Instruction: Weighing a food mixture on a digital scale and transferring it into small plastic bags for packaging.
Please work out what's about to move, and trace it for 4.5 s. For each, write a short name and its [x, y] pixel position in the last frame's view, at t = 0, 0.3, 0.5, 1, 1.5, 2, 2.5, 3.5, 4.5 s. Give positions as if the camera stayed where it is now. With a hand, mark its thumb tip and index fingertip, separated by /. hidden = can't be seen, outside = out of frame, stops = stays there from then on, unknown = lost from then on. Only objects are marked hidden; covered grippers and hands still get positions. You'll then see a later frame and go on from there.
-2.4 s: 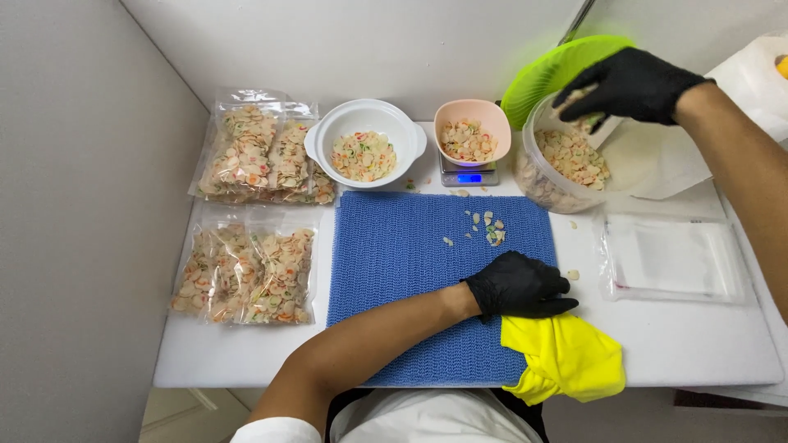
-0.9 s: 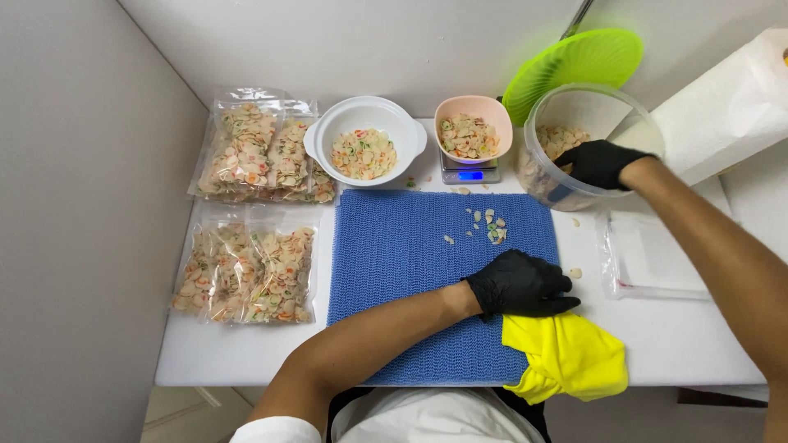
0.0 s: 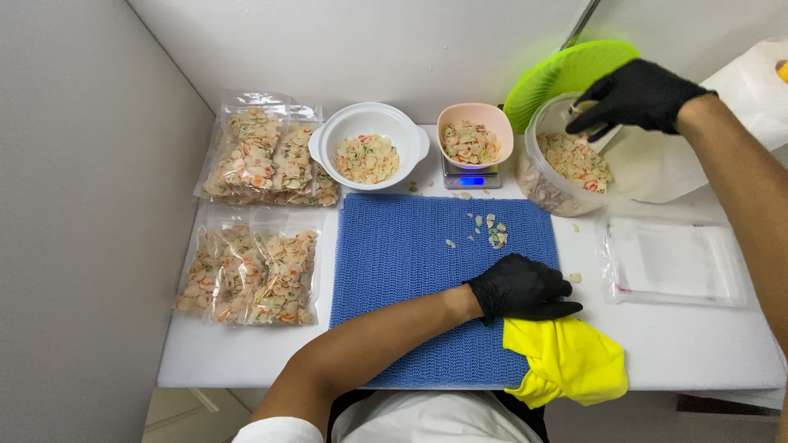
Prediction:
left hand: [574, 313]/[559, 299] [572, 312]/[563, 300] [572, 311]/[563, 300] [579, 313]/[571, 297] [565, 308]/[560, 294] [528, 302]/[525, 288] [560, 300]/[559, 287] [572, 303]/[570, 286] [527, 236]/[520, 219]
right hand: [570, 131]/[575, 119] [504, 118]/[505, 103] [477, 127]/[479, 110] [415, 245]/[428, 243] [404, 239]/[404, 227] [357, 172]/[348, 154] [364, 149]/[360, 137] [398, 266]/[400, 255] [538, 234]/[547, 218]

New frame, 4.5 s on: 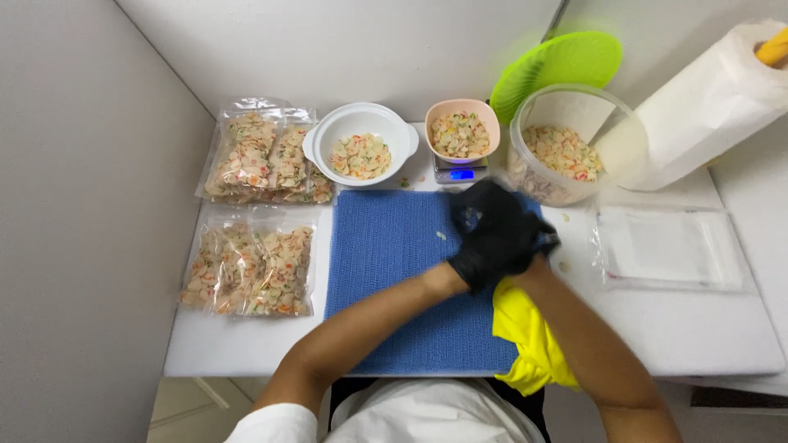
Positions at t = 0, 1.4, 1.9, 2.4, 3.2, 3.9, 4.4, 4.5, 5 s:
pink plastic bowl: [462, 132] [462, 132] [462, 132] [462, 132] [460, 138] [454, 214] stops
small clear plastic bag: [667, 247] [667, 247] [670, 256] [680, 254] [374, 219] [364, 231] [394, 224] [397, 232] [440, 160]
left hand: [516, 233]/[510, 217] [427, 190]/[439, 179] [432, 189]/[440, 177] [448, 194]/[446, 181] [363, 197]/[369, 191] [353, 186]/[360, 186] [391, 193]/[391, 189] [396, 196]/[392, 193] [397, 196]/[396, 198]
right hand: [527, 231]/[537, 215] [653, 266]/[707, 258] [696, 269]/[746, 276] [729, 269]/[762, 264] [459, 166]/[459, 149] [454, 250]/[458, 256] [457, 209]/[457, 190] [451, 191]/[449, 169] [509, 147]/[512, 137]

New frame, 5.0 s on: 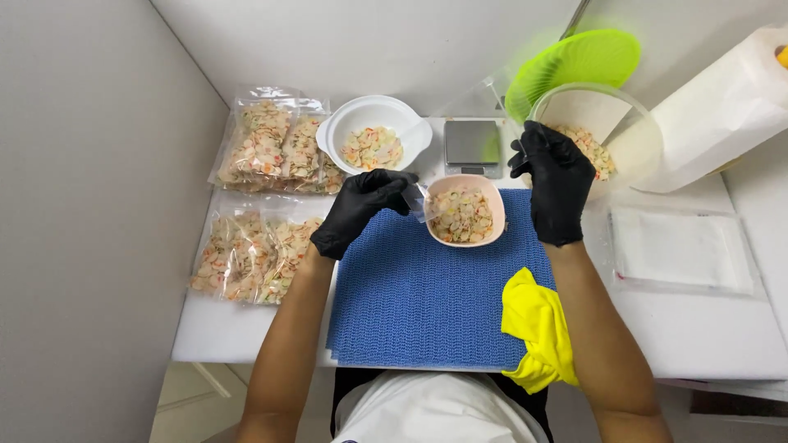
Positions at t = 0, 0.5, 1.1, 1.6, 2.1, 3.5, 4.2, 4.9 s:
small clear plastic bag: [456, 148] [453, 145] [386, 198] [452, 115] [417, 156] [403, 150] [400, 160] [409, 161]
left hand: [413, 183]/[411, 184] [406, 180]/[398, 177] [409, 199]/[383, 200] [422, 191]/[416, 193] [430, 197]/[419, 181] [431, 202]/[407, 183] [433, 205]/[407, 186] [437, 202]/[418, 194]
right hand: [524, 137]/[528, 127] [521, 139]/[524, 141] [415, 230]/[409, 218] [429, 212]/[431, 185] [434, 209]/[429, 188] [433, 208]/[427, 197] [430, 206]/[424, 194] [423, 216]/[430, 196]

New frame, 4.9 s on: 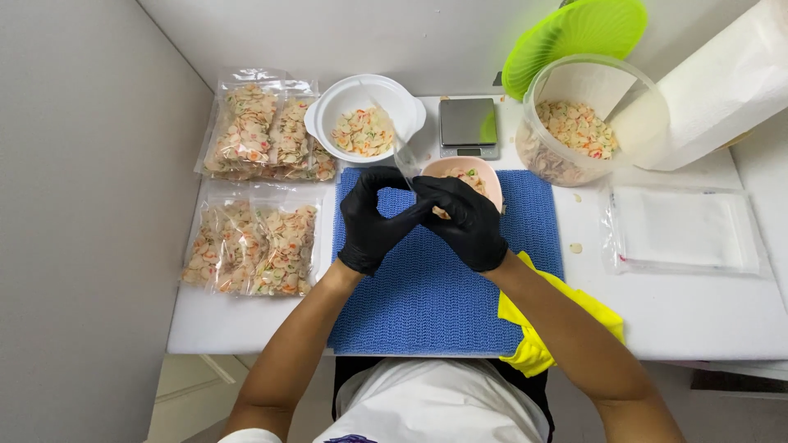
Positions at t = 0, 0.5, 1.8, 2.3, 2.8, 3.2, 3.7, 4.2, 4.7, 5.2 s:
small clear plastic bag: [396, 145] [419, 135] [435, 203] [425, 201] [428, 182] [427, 140] [394, 158] [393, 230] [404, 190] [423, 194]
left hand: [428, 188]/[407, 179] [413, 189]/[407, 199] [427, 217]/[434, 143] [433, 243]/[436, 161] [403, 228]/[399, 174] [351, 128]/[305, 83] [301, 111]/[300, 84] [431, 266]/[436, 174] [426, 209]/[414, 135] [437, 223]/[434, 154]
right hand: [413, 203]/[420, 181] [441, 186]/[446, 173] [440, 205]/[438, 185] [441, 230]/[448, 205] [464, 183]/[467, 166] [464, 177]/[472, 148] [440, 205]/[466, 141] [420, 244]/[407, 228] [450, 205]/[449, 187] [457, 191]/[463, 188]

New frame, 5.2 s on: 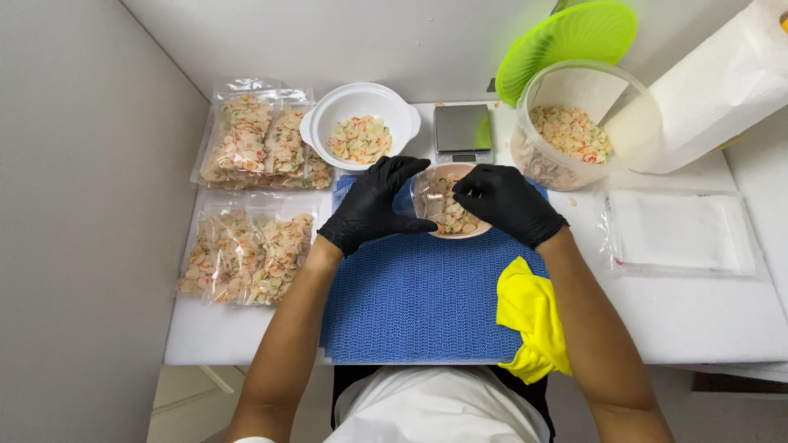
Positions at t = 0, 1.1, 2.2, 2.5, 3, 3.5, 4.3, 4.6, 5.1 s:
right hand: [452, 196]/[458, 193] [456, 191]/[454, 178] [463, 204]/[465, 191] [459, 205]/[461, 198] [451, 191]/[450, 178] [454, 199]/[451, 191] [455, 188]/[454, 172] [445, 181]/[447, 167] [454, 199]/[449, 192]

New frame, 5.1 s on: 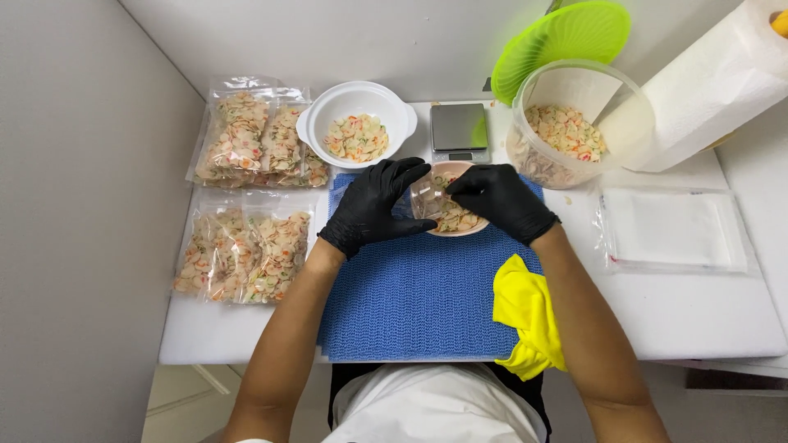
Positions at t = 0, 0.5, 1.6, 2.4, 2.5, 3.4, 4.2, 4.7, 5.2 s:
right hand: [451, 197]/[446, 190] [453, 203]/[445, 188] [447, 183]/[447, 169] [455, 183]/[456, 174] [454, 178]/[456, 168] [444, 176]/[446, 165] [451, 180]/[449, 165] [448, 200]/[441, 193] [451, 186]/[448, 173]

